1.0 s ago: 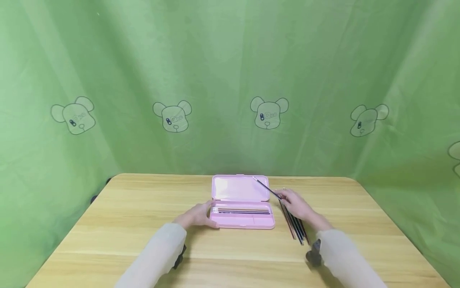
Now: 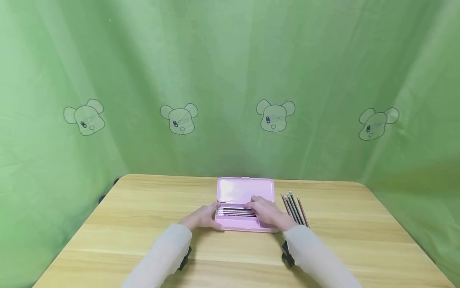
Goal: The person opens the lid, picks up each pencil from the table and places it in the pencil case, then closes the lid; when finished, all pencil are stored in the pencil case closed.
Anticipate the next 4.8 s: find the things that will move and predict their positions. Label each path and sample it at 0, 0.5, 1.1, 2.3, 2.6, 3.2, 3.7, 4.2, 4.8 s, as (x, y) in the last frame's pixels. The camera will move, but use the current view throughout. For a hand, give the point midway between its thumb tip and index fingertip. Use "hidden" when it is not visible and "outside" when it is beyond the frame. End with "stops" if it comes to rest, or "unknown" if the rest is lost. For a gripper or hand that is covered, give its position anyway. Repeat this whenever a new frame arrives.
red striped pencil: (306, 221) (306, 221) (306, 221) (306, 221) (308, 223) (310, 215) (310, 208) (289, 204) (259, 207)
right hand: (259, 207) (257, 207) (263, 206) (313, 215) (317, 220) (321, 218) (322, 212) (303, 209) (281, 210)

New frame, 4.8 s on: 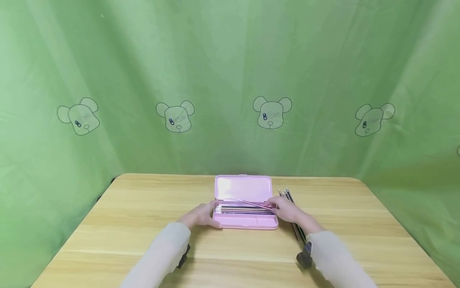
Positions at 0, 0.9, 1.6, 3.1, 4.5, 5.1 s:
red striped pencil: (257, 205) (243, 212) (244, 211) hidden hidden hidden
dark striped pencil: (299, 215) (299, 215) (299, 215) (299, 215) (285, 190) (245, 208)
right hand: (279, 207) (258, 210) (258, 210) (307, 208) (300, 195) (269, 207)

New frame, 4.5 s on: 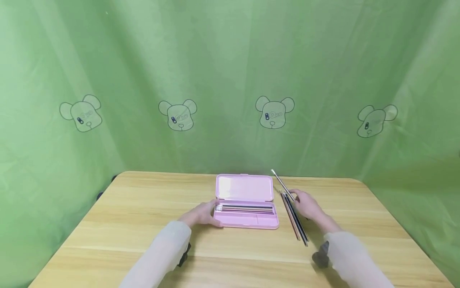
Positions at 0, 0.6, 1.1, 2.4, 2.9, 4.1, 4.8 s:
dark striped pencil: (286, 190) (246, 207) (245, 208) hidden hidden hidden hidden
dark blue pencil: (297, 218) (297, 218) (297, 218) (297, 218) (297, 218) (301, 211) (300, 206)
right hand: (301, 195) (270, 207) (260, 208) (285, 202) (302, 206) (311, 211) (312, 207)

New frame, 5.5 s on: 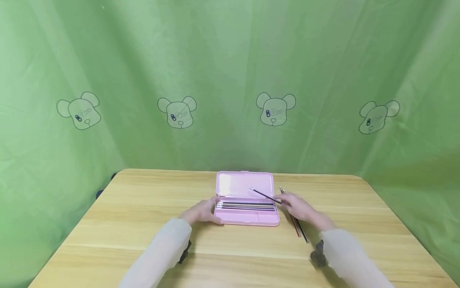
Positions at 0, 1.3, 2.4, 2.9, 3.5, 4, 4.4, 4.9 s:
dark blue pencil: (270, 198) (245, 205) (246, 206) (246, 206) (246, 206) hidden hidden hidden
dark green pencil: (298, 222) (298, 222) (298, 222) (298, 222) (298, 222) (303, 217) (299, 208) (284, 196)
right hand: (288, 200) (259, 204) (271, 199) (288, 200) (301, 208) (310, 211) (310, 207) (297, 196)

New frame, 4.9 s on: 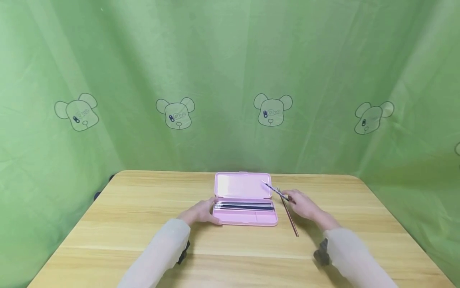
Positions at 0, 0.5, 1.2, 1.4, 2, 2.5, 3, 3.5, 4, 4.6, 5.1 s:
dark green pencil: (282, 195) (253, 199) (243, 203) stops
red striped pencil: (288, 212) (288, 212) (288, 212) (288, 212) (288, 212) (288, 212) (288, 212) (288, 212) (285, 214) (287, 195) (262, 193)
right hand: (295, 196) (274, 200) (257, 202) (256, 202) (256, 202) (255, 202) (263, 198) (286, 198) (294, 209) (300, 196) (280, 193)

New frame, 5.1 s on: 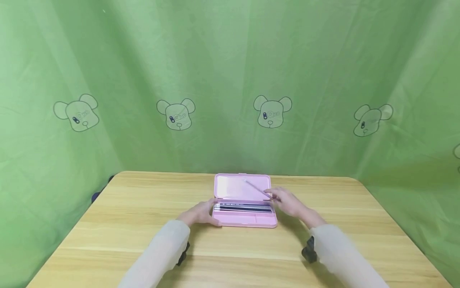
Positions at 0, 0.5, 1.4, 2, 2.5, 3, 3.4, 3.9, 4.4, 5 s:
red striped pencil: (264, 193) (241, 204) (240, 201) (241, 201) hidden hidden hidden hidden hidden hidden
right hand: (280, 195) (259, 203) (252, 204) (250, 205) (266, 190) (278, 183) (281, 181) (284, 188) (284, 202) (284, 209)

